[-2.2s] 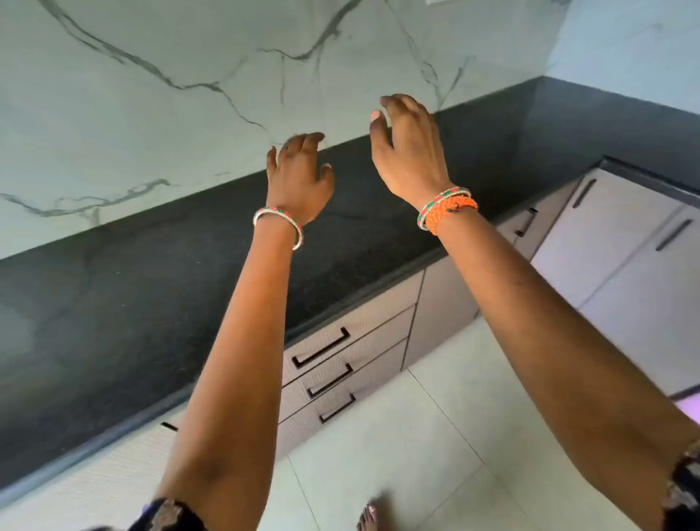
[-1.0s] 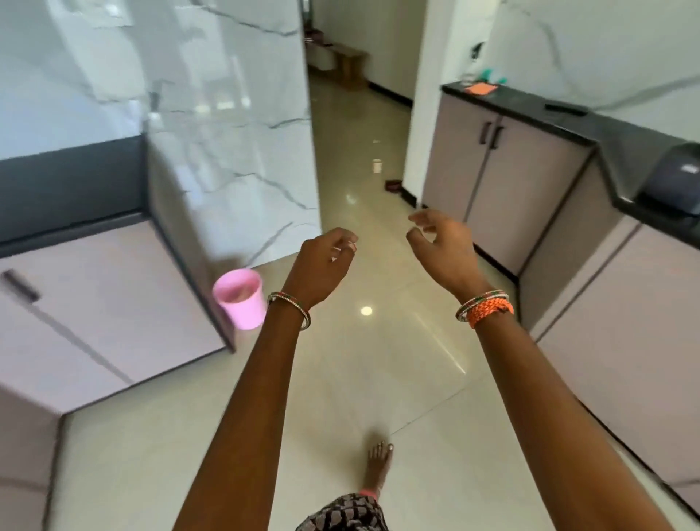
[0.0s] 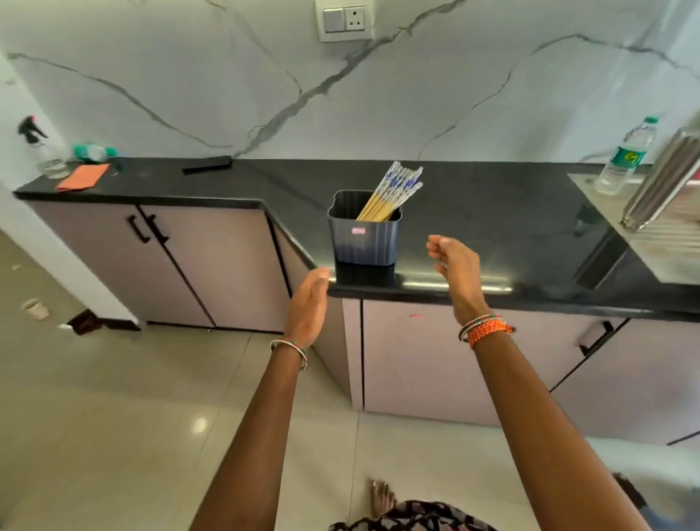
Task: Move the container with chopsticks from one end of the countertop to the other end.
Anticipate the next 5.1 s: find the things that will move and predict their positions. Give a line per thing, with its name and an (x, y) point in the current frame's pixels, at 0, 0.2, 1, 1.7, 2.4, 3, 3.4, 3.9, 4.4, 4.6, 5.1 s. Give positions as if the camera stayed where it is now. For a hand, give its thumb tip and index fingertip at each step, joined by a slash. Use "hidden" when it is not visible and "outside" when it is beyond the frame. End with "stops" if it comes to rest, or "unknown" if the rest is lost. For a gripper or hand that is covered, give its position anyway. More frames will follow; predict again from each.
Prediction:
dark ribbed plastic container: (364, 230) (364, 230) (362, 219) (219, 317) hidden hidden hidden hidden hidden hidden hidden
bunch of blue-patterned wooden chopsticks: (388, 195) (388, 195) (376, 187) (206, 262) hidden hidden hidden hidden hidden hidden hidden
left hand: (326, 276)/(337, 271) (318, 238)/(320, 233) (328, 199)/(348, 197) (151, 357)/(177, 316) unknown
right hand: (438, 242)/(424, 240) (425, 223)/(421, 224) (392, 195)/(380, 200) (224, 260)/(202, 278) unknown

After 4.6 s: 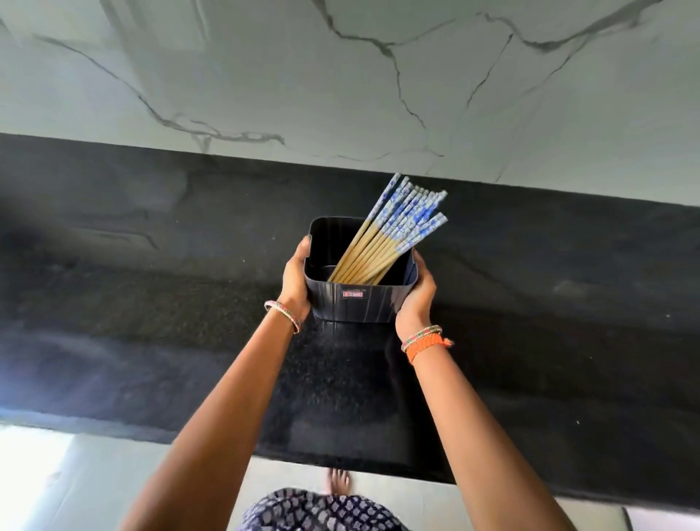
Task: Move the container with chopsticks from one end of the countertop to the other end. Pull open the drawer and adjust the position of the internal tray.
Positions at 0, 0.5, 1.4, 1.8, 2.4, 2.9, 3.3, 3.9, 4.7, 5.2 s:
beige drawer with black handle: outside outside outside (299, 462) (276, 530) outside outside outside outside outside
left hand: (311, 238)/(340, 247) (290, 284)/(298, 272) (277, 495)/(286, 435) (286, 497)/(293, 450) outside/(244, 528) outside outside outside outside outside
right hand: (411, 254)/(397, 242) (423, 306)/(421, 289) (316, 474)/(301, 448) (312, 471)/(305, 458) outside outside outside outside outside outside

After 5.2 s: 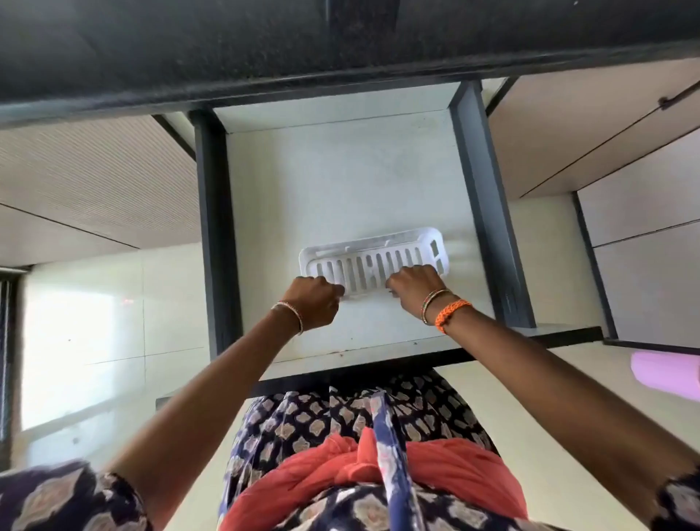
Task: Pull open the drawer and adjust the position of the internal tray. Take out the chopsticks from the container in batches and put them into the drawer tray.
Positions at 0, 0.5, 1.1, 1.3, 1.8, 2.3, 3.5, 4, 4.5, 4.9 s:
white slotted plastic tray: (373, 263) (376, 274) (368, 290) (368, 274) stops
bunch of blue-patterned wooden chopsticks: hidden hidden hidden hidden hidden outside outside (380, 88) (354, 253) (375, 274)
left hand: (333, 298)/(334, 297) (339, 309)/(337, 307) (360, 281)/(359, 275) (338, 153)/(356, 154) outside outside outside (389, 83)/(369, 99) (379, 253)/(375, 256) (315, 276)/(308, 252)
right hand: (405, 285)/(393, 286) (412, 293)/(401, 298) (403, 287)/(390, 277) (398, 169)/(379, 164) outside outside outside (467, 11)/(443, 19) (393, 251)/(401, 258) (432, 264)/(416, 254)

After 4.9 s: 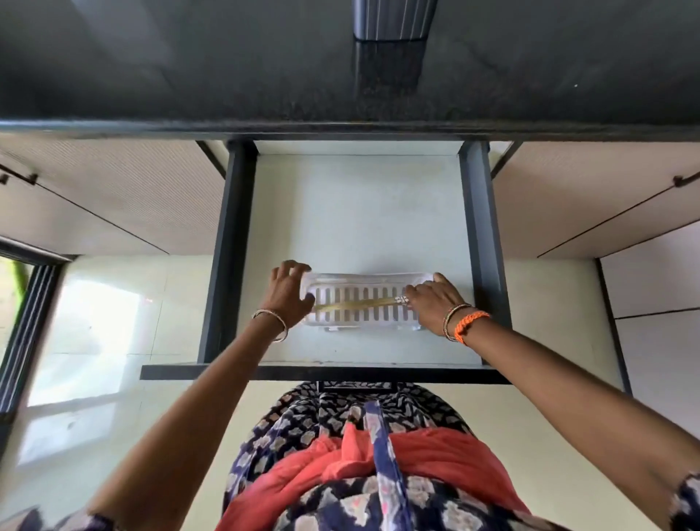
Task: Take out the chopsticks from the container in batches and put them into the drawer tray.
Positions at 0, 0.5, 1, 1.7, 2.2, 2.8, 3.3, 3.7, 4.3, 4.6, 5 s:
white slotted plastic tray: (366, 300) (366, 300) (366, 300) (366, 300) (366, 300) (366, 300) (351, 298) (351, 306) stops
bunch of blue-patterned wooden chopsticks: (366, 303) (352, 308) (352, 304) (353, 303) (349, 308) (348, 309) (343, 313) (344, 321) (342, 322) (352, 325) (352, 325)
left hand: (308, 296)/(306, 273) (297, 303)/(302, 310) (293, 295)/(285, 303) (292, 295)/(279, 305) (292, 299)/(275, 296) (288, 297)/(277, 296) (285, 304)/(288, 311) (281, 304)/(287, 313) (290, 305)/(289, 309) (283, 270)/(277, 264) (338, 67)/(355, 60)
right hand: (422, 302)/(409, 291) (395, 300)/(381, 296) (381, 301)/(365, 292) (417, 288)/(406, 287) (420, 296)/(406, 295) (404, 299)/(390, 299) (380, 302)/(356, 297) (379, 312)/(362, 316) (373, 309)/(347, 309) (361, 281)/(347, 283) (420, 61)/(402, 66)

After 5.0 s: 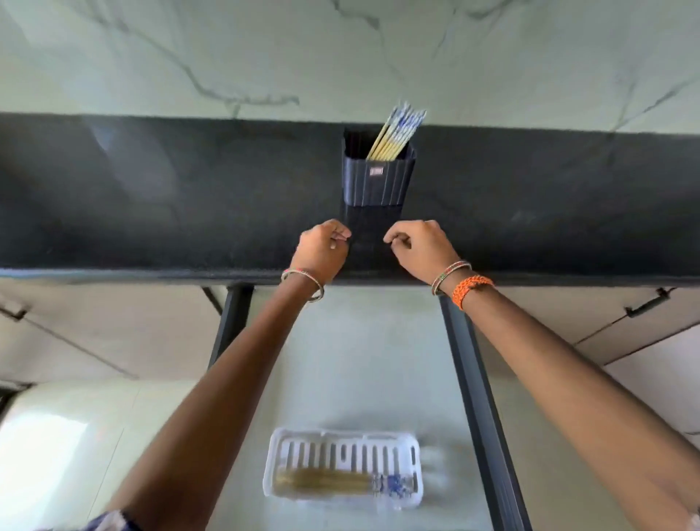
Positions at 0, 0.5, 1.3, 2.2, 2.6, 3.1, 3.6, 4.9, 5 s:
bunch of blue-patterned wooden chopsticks: hidden hidden (409, 136) (408, 248) (382, 422) (345, 466) (339, 474) stops
left hand: (334, 243)/(347, 237) (372, 164)/(370, 145) (356, 163)/(359, 173) (392, 253)/(375, 261) (284, 415)/(284, 390) (272, 445)/(280, 431) (275, 432)/(283, 413) (359, 160)/(362, 161) (359, 160)/(363, 161)
right hand: (401, 241)/(386, 243) (413, 130)/(430, 125) (419, 120)/(418, 126) (452, 230)/(487, 201) (385, 422)/(379, 419) (359, 459)/(346, 445) (366, 439)/(353, 442) (411, 123)/(408, 131) (412, 121)/(411, 131)

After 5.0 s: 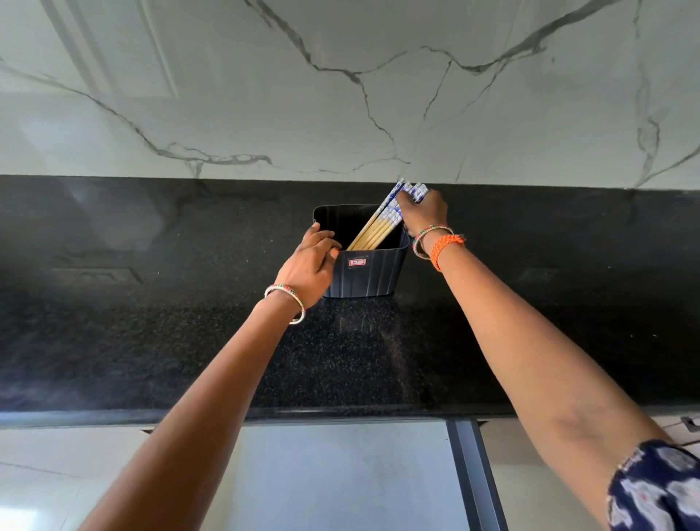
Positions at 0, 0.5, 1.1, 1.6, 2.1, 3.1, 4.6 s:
bunch of blue-patterned wooden chopsticks: (389, 220) (439, 194) (314, 487) outside outside outside outside
left hand: (332, 248)/(338, 245) (358, 238)/(356, 205) (300, 437)/(284, 442) outside outside outside (292, 421)/(313, 404)
right hand: (401, 194)/(401, 208) (483, 149)/(479, 166) (406, 383)/(434, 370) outside outside outside (388, 423)/(376, 426)

